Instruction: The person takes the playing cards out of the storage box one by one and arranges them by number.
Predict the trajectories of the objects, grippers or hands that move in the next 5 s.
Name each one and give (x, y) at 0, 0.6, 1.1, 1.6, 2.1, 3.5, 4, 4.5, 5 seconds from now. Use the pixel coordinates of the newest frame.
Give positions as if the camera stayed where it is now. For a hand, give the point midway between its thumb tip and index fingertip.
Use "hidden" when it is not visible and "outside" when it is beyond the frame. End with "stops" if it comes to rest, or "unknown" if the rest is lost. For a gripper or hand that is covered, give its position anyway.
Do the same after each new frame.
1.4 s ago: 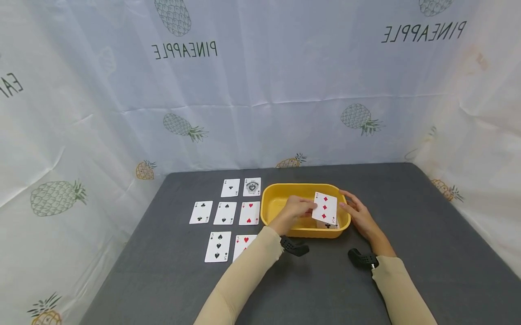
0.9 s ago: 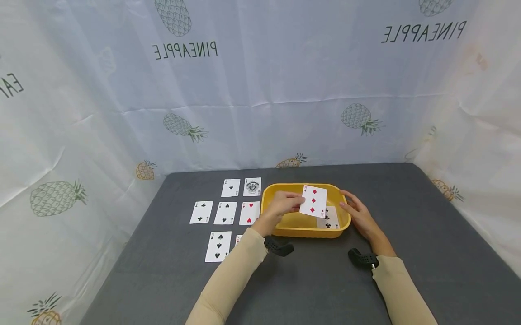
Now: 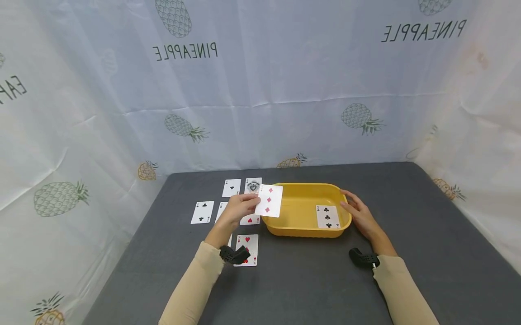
three of diamonds playing card: (269, 200) (240, 211) (221, 217) (206, 229) (198, 238) (192, 248) stops
left hand: (260, 199) (229, 212) (210, 219) (195, 232) (187, 242) (179, 251) (188, 241) (215, 226) (244, 214)

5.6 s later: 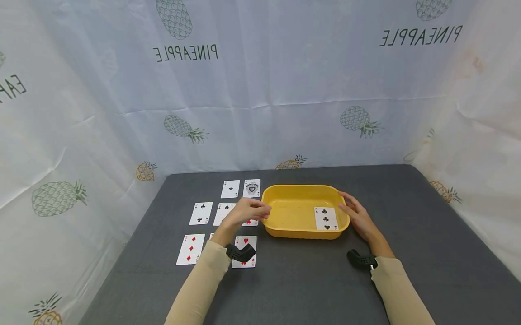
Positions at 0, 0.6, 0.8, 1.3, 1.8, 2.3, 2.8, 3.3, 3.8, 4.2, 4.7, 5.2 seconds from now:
three of clubs playing card: (326, 218) (326, 218) (326, 218) (326, 218) (328, 219) (329, 218) (327, 218) (329, 218) (329, 216) (327, 216) (327, 209) (314, 205)
left hand: (270, 211) (301, 213) (309, 214) (313, 214) (319, 214) (320, 214) (320, 211) (323, 210) (324, 218) (324, 218) (323, 210) (308, 207)

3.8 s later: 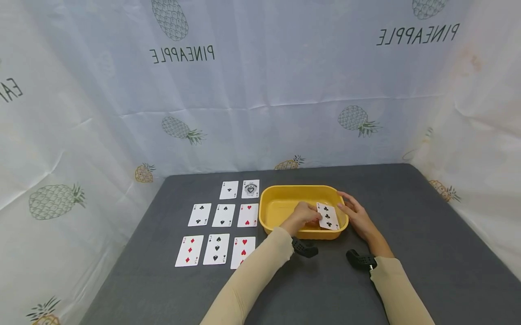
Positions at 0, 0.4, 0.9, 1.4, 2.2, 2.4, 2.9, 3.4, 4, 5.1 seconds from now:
three of clubs playing card: (327, 216) (325, 216) (326, 209) (313, 205) (277, 204) (270, 205) (256, 206) (237, 208) (219, 213) (187, 225)
left hand: (323, 218) (323, 219) (321, 210) (307, 207) (269, 206) (262, 207) (247, 208) (227, 210) (208, 216) (177, 229)

